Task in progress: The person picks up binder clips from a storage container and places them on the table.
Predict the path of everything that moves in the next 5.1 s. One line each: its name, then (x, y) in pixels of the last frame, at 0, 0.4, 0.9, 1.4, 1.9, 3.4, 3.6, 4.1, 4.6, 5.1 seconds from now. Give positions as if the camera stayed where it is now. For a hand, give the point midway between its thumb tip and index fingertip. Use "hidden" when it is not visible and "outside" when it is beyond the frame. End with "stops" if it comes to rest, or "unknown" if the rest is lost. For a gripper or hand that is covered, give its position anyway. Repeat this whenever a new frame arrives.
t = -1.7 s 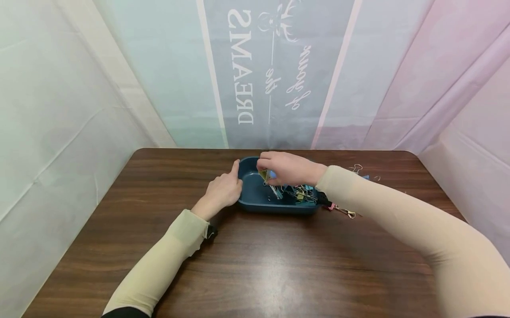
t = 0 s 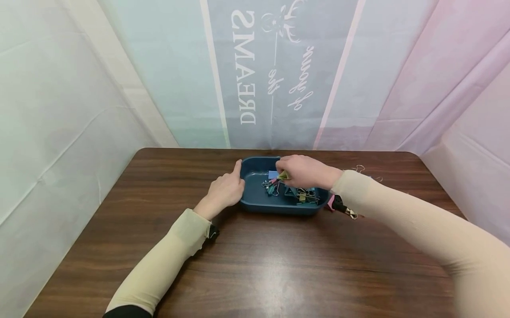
large yellow binder clip: (284, 176) (290, 174) (298, 165) (316, 170) (359, 179) (338, 213) stops
small teal binder clip: (270, 190) (269, 178) (267, 193) stops
right hand: (287, 182) (295, 178) (300, 163) (318, 171) (361, 181) (336, 180) (328, 178) stops

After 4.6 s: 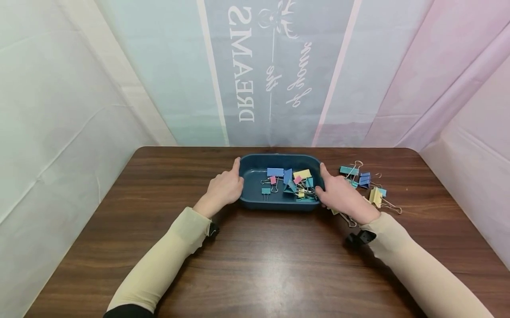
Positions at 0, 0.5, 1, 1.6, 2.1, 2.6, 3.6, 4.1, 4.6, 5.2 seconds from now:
left hand: (243, 166) (242, 166) (243, 167) (246, 159) (269, 177) (276, 194) (272, 189) (271, 188) (269, 185) (245, 162)

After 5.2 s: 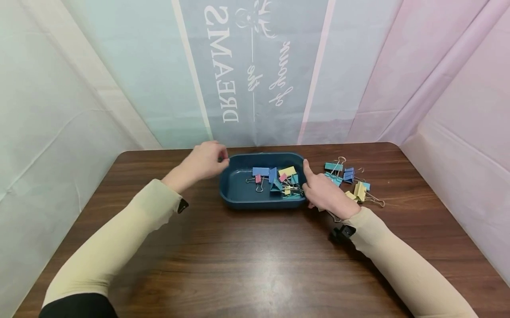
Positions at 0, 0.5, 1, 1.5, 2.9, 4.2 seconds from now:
left hand: (229, 162) (211, 173) (215, 182) (221, 168) (264, 189) (263, 178)

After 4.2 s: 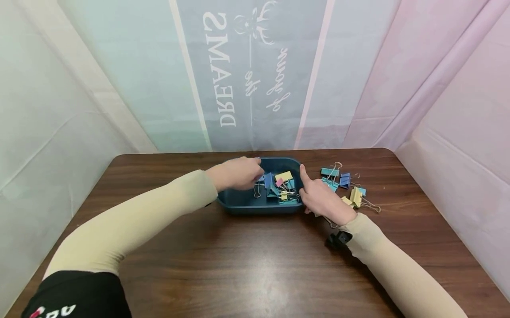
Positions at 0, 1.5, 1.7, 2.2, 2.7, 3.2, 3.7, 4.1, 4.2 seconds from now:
left hand: (260, 182) (198, 179) (212, 176) (246, 174) (265, 181) stops

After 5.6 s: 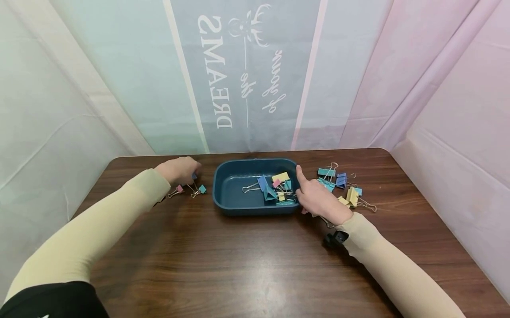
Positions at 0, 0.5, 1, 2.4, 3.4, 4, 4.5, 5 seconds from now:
blue binder clip: (263, 183) (263, 183) (263, 183) hidden hidden hidden hidden (175, 183)
left hand: (196, 177) (205, 166) (245, 169) (270, 187) (268, 183) (229, 162) (194, 171) (179, 185)

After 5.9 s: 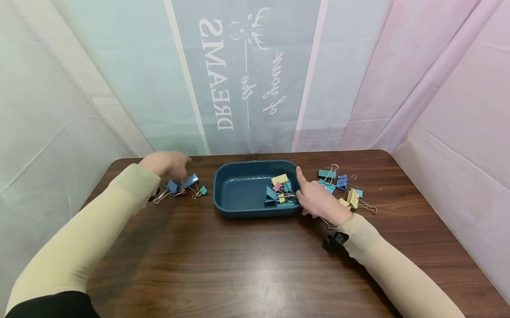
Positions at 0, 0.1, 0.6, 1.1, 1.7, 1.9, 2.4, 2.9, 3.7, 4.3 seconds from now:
large teal binder clip: (270, 194) (270, 194) (270, 194) (270, 194) (271, 194) (271, 194) (271, 193) (267, 187) (240, 173) (196, 169)
left hand: (192, 172) (198, 168) (241, 175) (273, 192) (278, 198) (277, 199) (277, 198) (270, 190) (247, 179) (201, 176)

